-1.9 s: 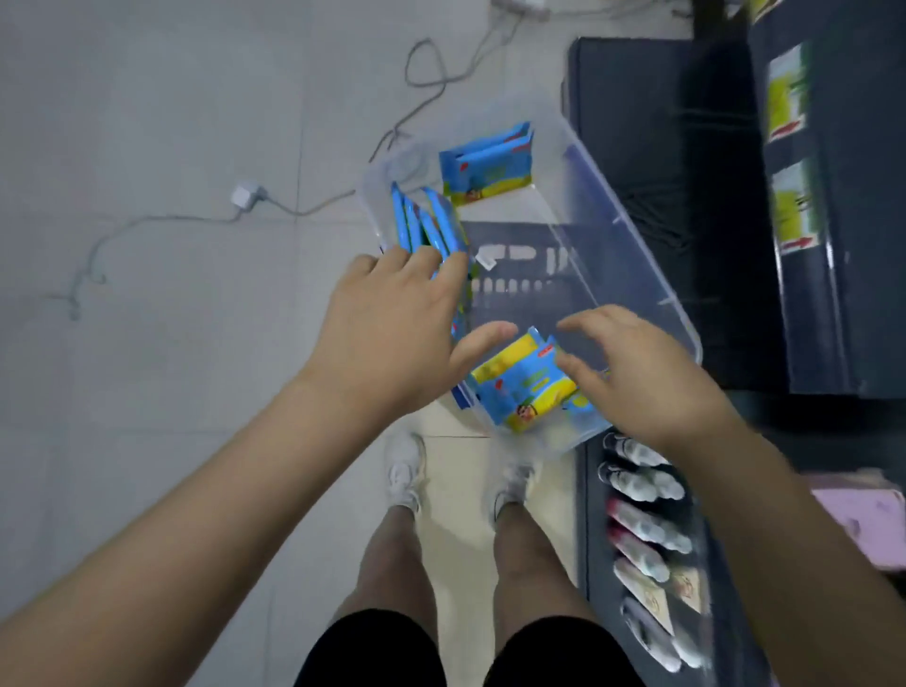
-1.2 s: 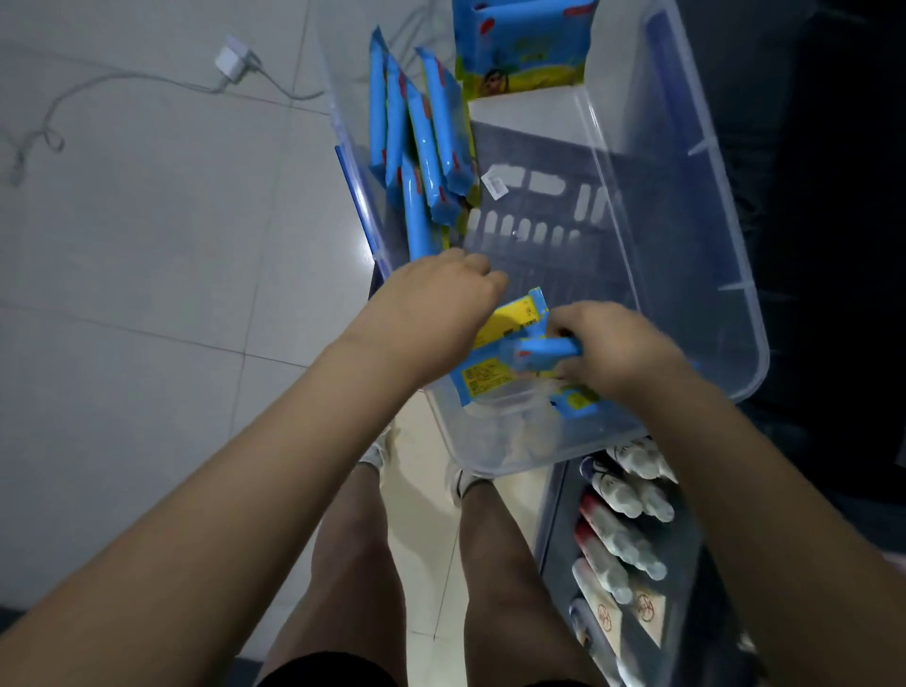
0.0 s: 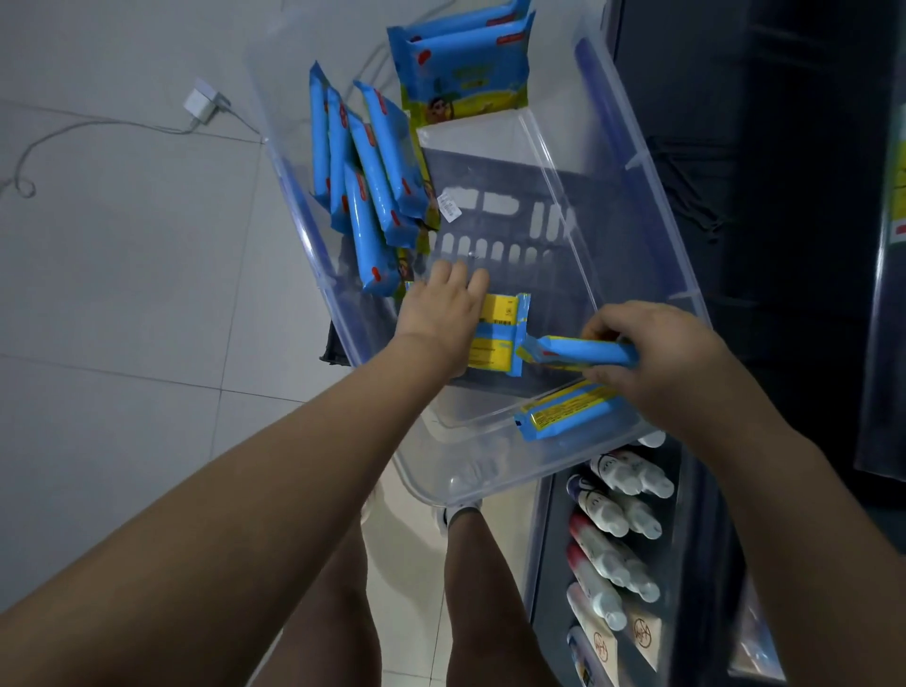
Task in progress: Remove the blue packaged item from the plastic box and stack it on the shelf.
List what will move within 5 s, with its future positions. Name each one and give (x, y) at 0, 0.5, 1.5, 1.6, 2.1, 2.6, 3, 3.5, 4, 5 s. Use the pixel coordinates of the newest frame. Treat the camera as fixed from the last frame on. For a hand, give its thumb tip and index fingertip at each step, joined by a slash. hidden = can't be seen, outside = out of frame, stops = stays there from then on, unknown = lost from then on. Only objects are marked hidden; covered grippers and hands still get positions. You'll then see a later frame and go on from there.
blue and yellow wipes pack: (580, 353) (567, 382) (544, 356) (557, 348) hidden hidden hidden hidden hidden hidden
blue and yellow wipes pack: (478, 333) (489, 311) (427, 360) (428, 338) hidden hidden hidden hidden hidden hidden
left hand: (455, 346)/(474, 274) (487, 383)/(472, 263) (446, 339)/(427, 308) (434, 317)/(410, 289) unknown
right hand: (590, 369)/(587, 349) (600, 379)/(578, 370) (554, 370)/(550, 347) (565, 366)/(559, 336) unknown

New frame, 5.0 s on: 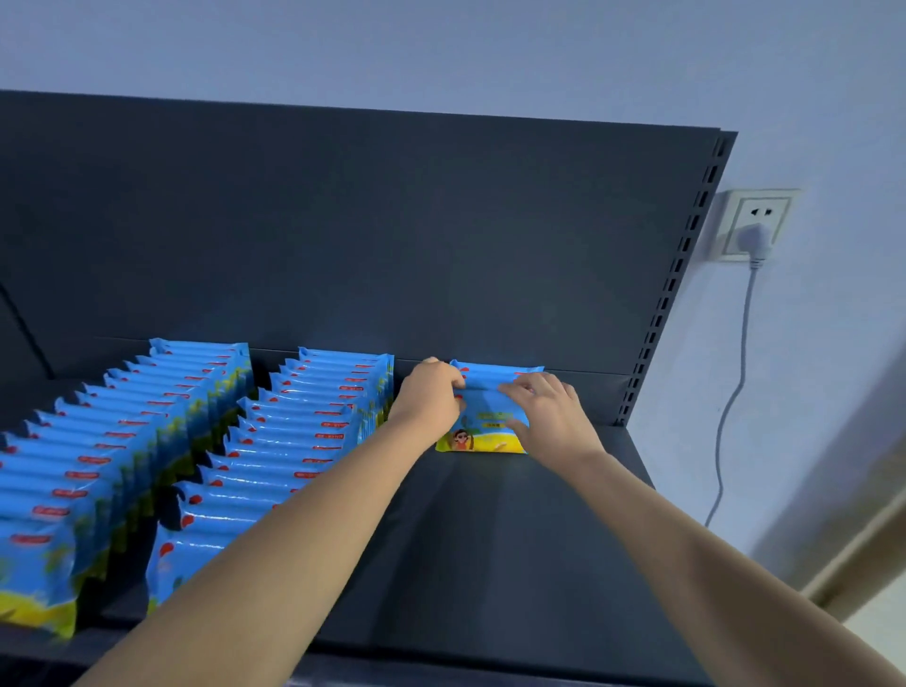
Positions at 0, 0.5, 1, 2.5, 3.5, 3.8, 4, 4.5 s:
blue and yellow wipes pack: (484, 421) (488, 415) (474, 435) stops
left hand: (458, 396)/(461, 380) (452, 403)/(460, 365) (402, 363)/(344, 305) outside outside outside outside outside
right hand: (506, 416)/(499, 381) (534, 463)/(521, 412) (438, 395)/(450, 323) outside outside outside outside outside

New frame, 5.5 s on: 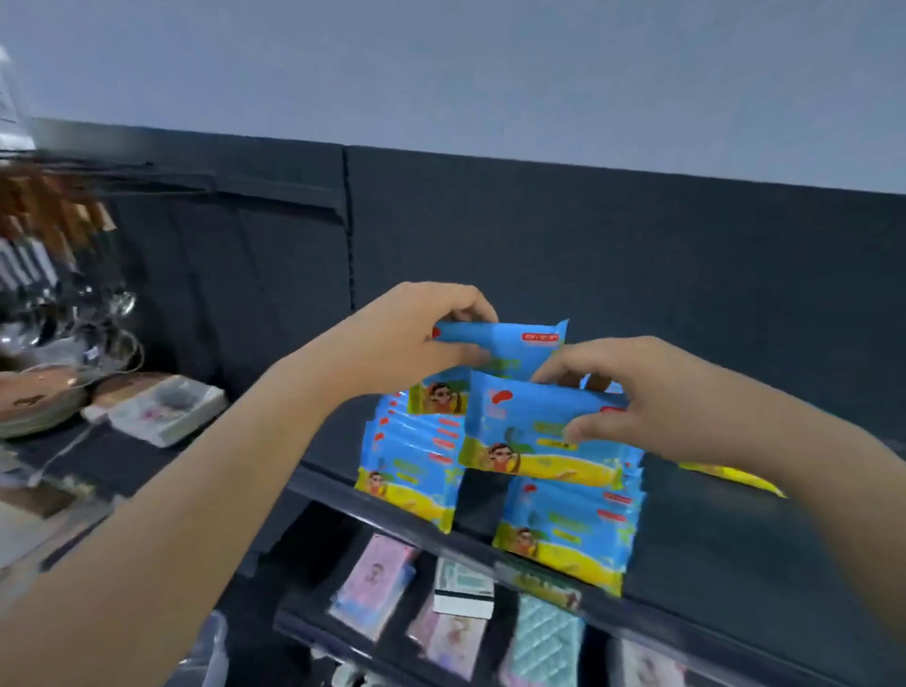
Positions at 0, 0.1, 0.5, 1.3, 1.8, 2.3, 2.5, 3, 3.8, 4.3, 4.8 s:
blue and yellow wipes pack: (545, 431) (666, 437) (904, 501) (774, 469) (744, 452) hidden hidden hidden hidden hidden hidden
blue and yellow wipes pack: (488, 360) (600, 359) (775, 436) (720, 441) hidden hidden hidden hidden hidden hidden hidden
left hand: (493, 354)/(499, 334) (607, 355)/(610, 334) (783, 435)/(780, 419) (780, 395)/(743, 372) (645, 387)/(580, 359) (188, 537)/(92, 539) outside outside outside outside outside
right hand: (555, 436)/(527, 398) (671, 441)/(640, 400) (900, 502)/(866, 467) (790, 478)/(759, 451) (720, 443)/(718, 386) (222, 529)/(232, 446) (37, 646)/(57, 569) outside outside outside outside

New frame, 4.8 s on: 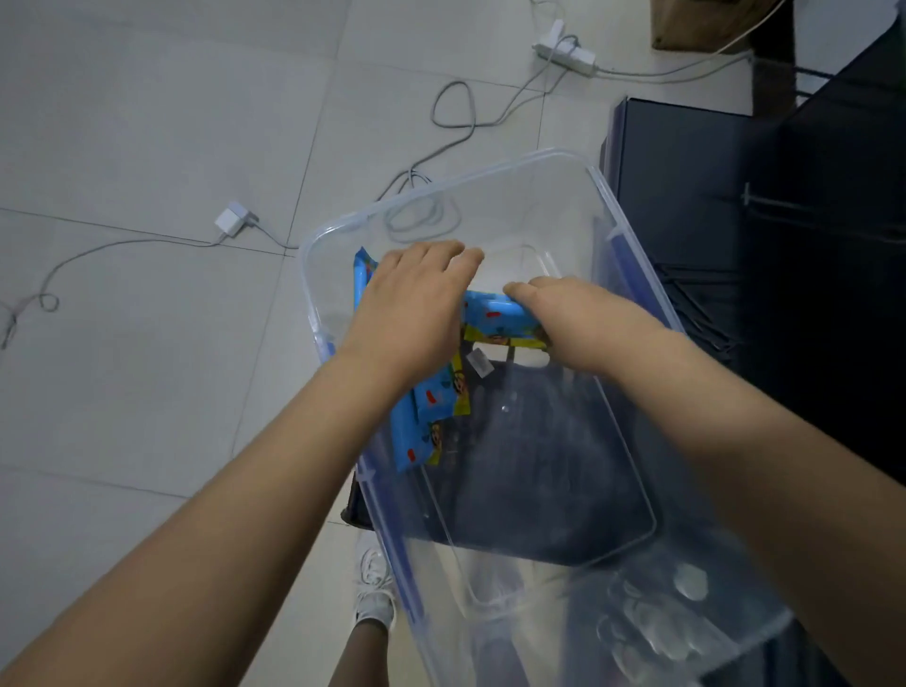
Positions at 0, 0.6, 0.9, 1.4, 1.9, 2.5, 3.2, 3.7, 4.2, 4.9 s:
blue and yellow wipes pack: (505, 320) (595, 359) outside hidden hidden hidden hidden hidden hidden hidden
blue and yellow wipes pack: (481, 297) (551, 304) (766, 200) hidden hidden hidden hidden hidden hidden hidden
blue and yellow wipes pack: (440, 390) (440, 390) (440, 390) (440, 390) (440, 390) (440, 390) (440, 390) (440, 390) (440, 390) (428, 359)
blue and yellow wipes pack: (413, 436) (413, 436) (413, 436) (413, 436) (413, 436) (413, 436) (413, 436) (413, 436) (413, 436) (391, 377)
left hand: (448, 303)/(473, 250) (524, 303)/(548, 273) (793, 103)/(867, 48) unknown
right hand: (552, 331)/(510, 284) (624, 378)/(603, 331) outside unknown

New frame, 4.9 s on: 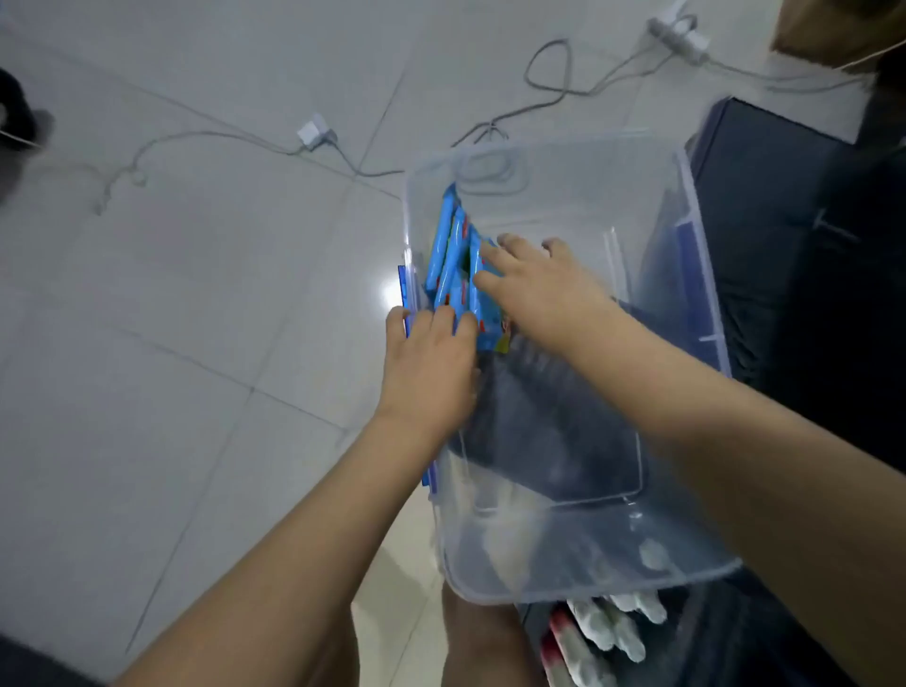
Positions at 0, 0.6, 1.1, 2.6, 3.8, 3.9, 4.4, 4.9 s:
blue and yellow wipes pack: (488, 295) (514, 311) (579, 315) hidden hidden hidden hidden hidden
blue and yellow wipes pack: (456, 300) (472, 298) (503, 327) hidden hidden hidden hidden hidden
left hand: (465, 373)/(459, 341) (462, 348)/(469, 345) (516, 339)/(473, 299) unknown
right hand: (505, 295)/(485, 274) (542, 325)/(528, 316) (590, 319)/(582, 292) unknown

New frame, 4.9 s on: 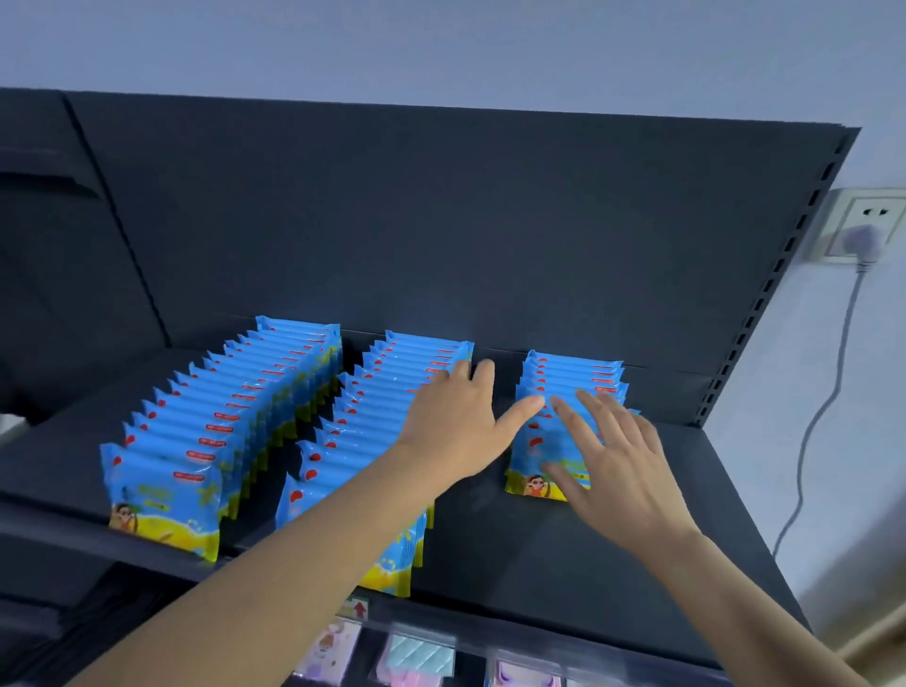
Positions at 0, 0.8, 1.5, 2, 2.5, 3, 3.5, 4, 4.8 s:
blue and yellow wipes pack: outside outside outside outside outside outside outside outside (660, 653)
blue and yellow wipes pack: outside outside outside outside outside outside outside outside (575, 490)
left hand: (539, 393)/(489, 367) outside outside outside outside outside outside outside (573, 487)/(600, 450)
right hand: (551, 459)/(562, 404) outside outside outside outside outside outside outside (666, 639)/(608, 576)

